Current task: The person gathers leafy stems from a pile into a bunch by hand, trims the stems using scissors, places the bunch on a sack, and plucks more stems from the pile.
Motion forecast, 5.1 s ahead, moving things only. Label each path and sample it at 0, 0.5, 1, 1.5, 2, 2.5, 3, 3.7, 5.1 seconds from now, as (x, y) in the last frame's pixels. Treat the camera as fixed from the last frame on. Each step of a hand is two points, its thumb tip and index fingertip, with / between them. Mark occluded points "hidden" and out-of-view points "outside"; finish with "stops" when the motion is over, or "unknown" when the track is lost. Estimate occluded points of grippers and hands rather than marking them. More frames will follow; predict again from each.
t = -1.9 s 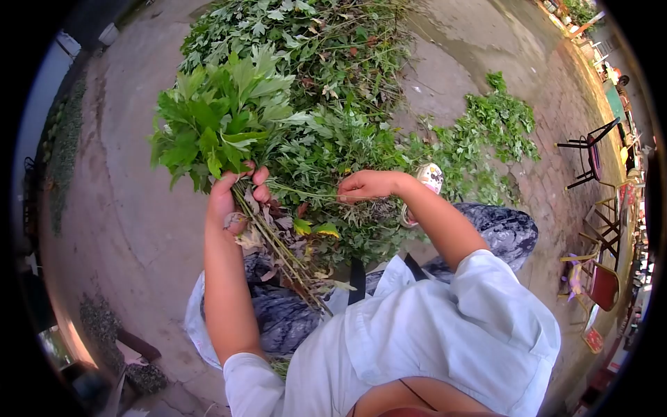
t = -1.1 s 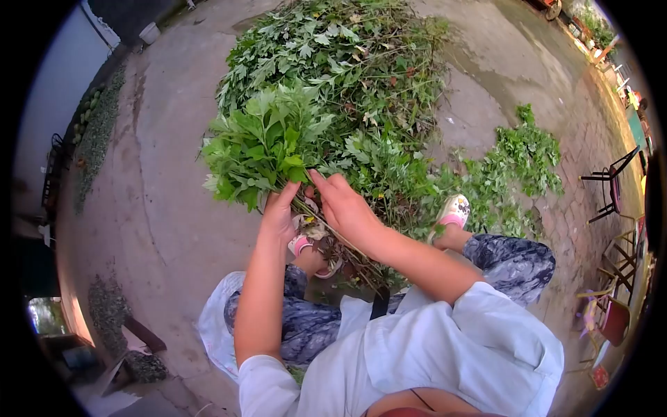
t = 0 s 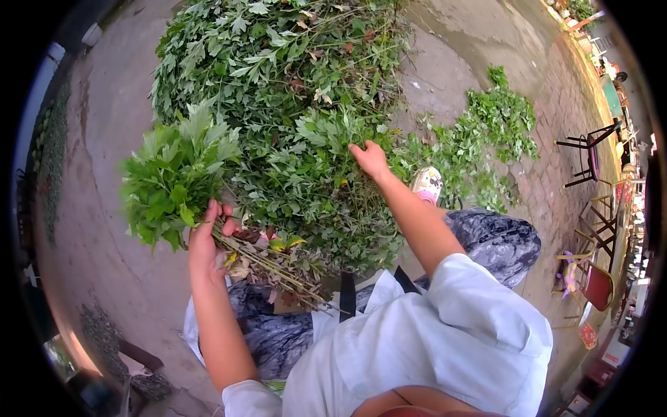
bunch of leafy green stems: (198, 203) (199, 210) (209, 208) (226, 203) (218, 204) (217, 199) (197, 203) (195, 208) (169, 223)
leafy green stem: (344, 144) (341, 156) (285, 175) (280, 192) (279, 208) (281, 215) (269, 213) (251, 190) hidden
left hand: (212, 201)/(218, 208) (213, 205)/(219, 210) (227, 213)/(238, 218) (247, 209)/(255, 216) (240, 201)/(248, 211) (234, 197)/(241, 211) (209, 201)/(217, 215) (218, 198)/(233, 196) (179, 216)/(185, 225)
right hand: (351, 146)/(363, 147) (335, 162)/(349, 164) (291, 184)/(291, 187) (308, 209)/(298, 200) (321, 210)/(322, 199) (348, 155)/(333, 155) (335, 230)/(325, 219) (266, 226)/(263, 181) (368, 180)/(365, 180)

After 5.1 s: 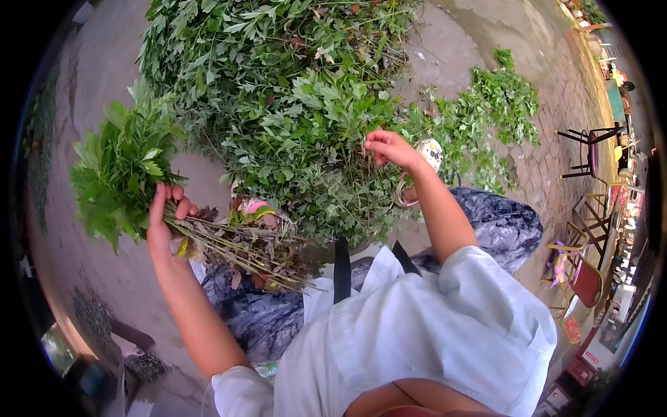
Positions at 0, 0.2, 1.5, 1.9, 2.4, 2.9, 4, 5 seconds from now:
bunch of leafy green stems: (148, 193) (145, 198) hidden (164, 183) (162, 190) (159, 193) (163, 191) (148, 219)
thin sparse stalk: hidden hidden hidden hidden hidden hidden (350, 154) (192, 226)
right hand: (369, 147)/(366, 147) (388, 137)/(380, 133) (400, 181)/(392, 176) (405, 159)/(410, 159) (350, 163)/(356, 155) (364, 135)/(364, 138) (350, 158)/(356, 156) (161, 255)/(156, 248)

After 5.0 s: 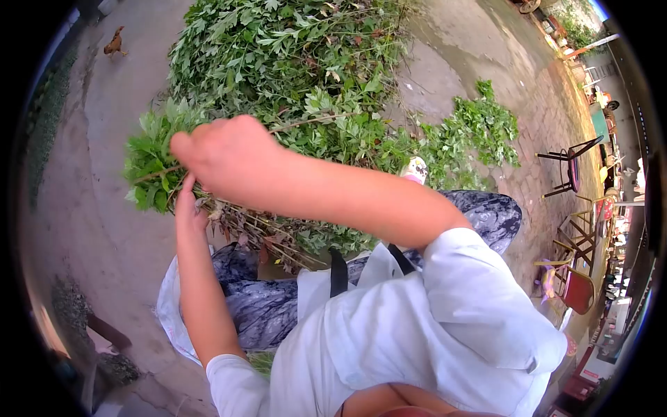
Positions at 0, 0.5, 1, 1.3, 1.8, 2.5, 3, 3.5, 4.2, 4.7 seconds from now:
bunch of leafy green stems: (167, 177) (161, 179) (186, 171) (191, 169) (209, 153) (205, 145) (202, 144) (204, 143) (214, 134) (220, 137)
small leafy sprig: hidden hidden (306, 156) (318, 122) (246, 163) hidden hidden hidden hidden hidden
leafy green stem: hidden hidden hidden hidden hidden (357, 126) (348, 145) (372, 120) (319, 123) (262, 150)
left hand: (193, 167)/(197, 173) (186, 179)/(192, 186) (207, 166)/(211, 173) (213, 166)/(217, 174) (233, 159)/(244, 155) (226, 148)/(226, 156) (221, 149)/(221, 160) (224, 151)/(223, 164) (235, 143)/(258, 138) (238, 150)/(258, 148)
right hand: (201, 163)/(201, 153) (181, 238)/(179, 231) (305, 169)/(309, 168) (324, 127)/(325, 129) (264, 184)/(256, 174) (361, 139)/(363, 135) (369, 158)/(358, 148) (373, 117)/(370, 128) (321, 148)/(305, 144) (276, 174)/(263, 161)

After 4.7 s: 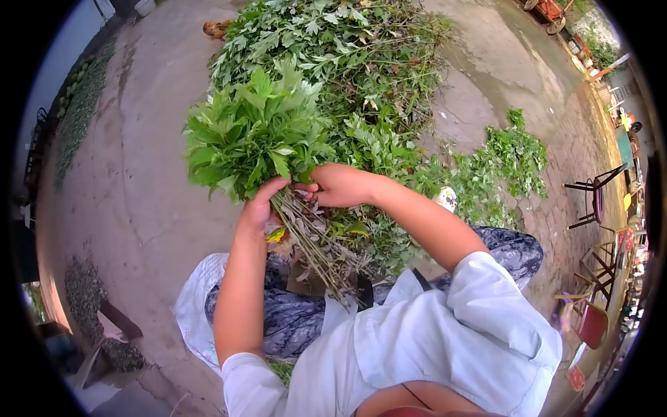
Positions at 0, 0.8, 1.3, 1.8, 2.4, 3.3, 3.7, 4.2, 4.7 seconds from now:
bunch of leafy green stems: (266, 162) (255, 161) (245, 168) (257, 167) (248, 160) (241, 168) stops
leafy green stem: (304, 177) (301, 186) (280, 184) hidden hidden hidden hidden hidden hidden
thin green stalk: hidden hidden hidden hidden hidden hidden hidden (402, 172) (413, 159)
left hand: (283, 176)/(302, 175) (273, 169)/(284, 179) (261, 166)/(276, 165) (266, 175)/(272, 176) (259, 166)/(260, 172) (255, 171)/(256, 177) stops
right hand: (316, 200)/(304, 187) (327, 198)/(313, 185) (299, 190)/(293, 159) (298, 220)/(287, 197) (403, 175)/(406, 167) (417, 174)/(425, 158) (399, 166)/(400, 163) (398, 181)/(398, 176) (415, 160)/(413, 167)

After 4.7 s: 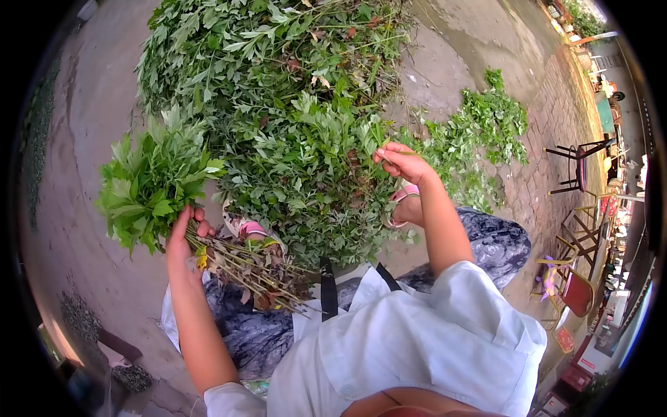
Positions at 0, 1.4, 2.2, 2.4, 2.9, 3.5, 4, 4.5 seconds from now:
bunch of leafy green stems: (169, 203) (160, 247) (187, 204) (196, 193) (220, 175) (215, 165) (209, 170) (196, 180)
small leafy sprig: hidden hidden (345, 174) (341, 163) (251, 189) hidden hidden hidden
leafy green stem: hidden hidden hidden hidden hidden (374, 161) (380, 138) (323, 148)
left hand: (186, 206)/(190, 209) (169, 238)/(175, 245) (201, 206)/(207, 210) (219, 194)/(220, 203) (245, 184)/(246, 178) (234, 172)/(235, 180) (229, 176)/(230, 180) (217, 184)/(220, 186)
right hand: (380, 150)/(377, 157) outside (345, 185)/(349, 182) (344, 167)/(345, 165) (259, 207)/(254, 189) (370, 174)/(375, 169) (378, 151)/(383, 151) (319, 162)/(322, 165)

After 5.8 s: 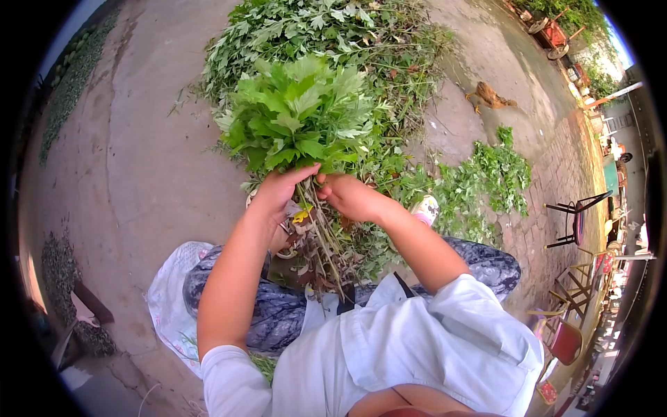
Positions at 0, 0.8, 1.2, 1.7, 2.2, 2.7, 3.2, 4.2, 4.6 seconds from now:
bunch of leafy green stems: (298, 146) (289, 142) (279, 142) (282, 140) (281, 141) (270, 145) (240, 155) (187, 187) (189, 198)
leafy green stem: (321, 175) (329, 179) (322, 171) (330, 175) (326, 178) (305, 181) hidden hidden hidden
left hand: (316, 167)/(319, 166) (302, 156)/(306, 160) (293, 157)/(297, 160) (296, 161)/(298, 162) (295, 159)/(298, 158) (287, 152)/(295, 150) (253, 163)/(256, 168) (221, 182)/(223, 190) (205, 195)/(206, 202)
right hand: (325, 192)/(323, 194) (352, 195)/(349, 183) (395, 151)/(390, 148) (361, 159)/(357, 165) (342, 198)/(336, 177) (323, 173)/(321, 152) (361, 176)/(358, 160) (202, 139)/(193, 129) (281, 160)/(283, 159)

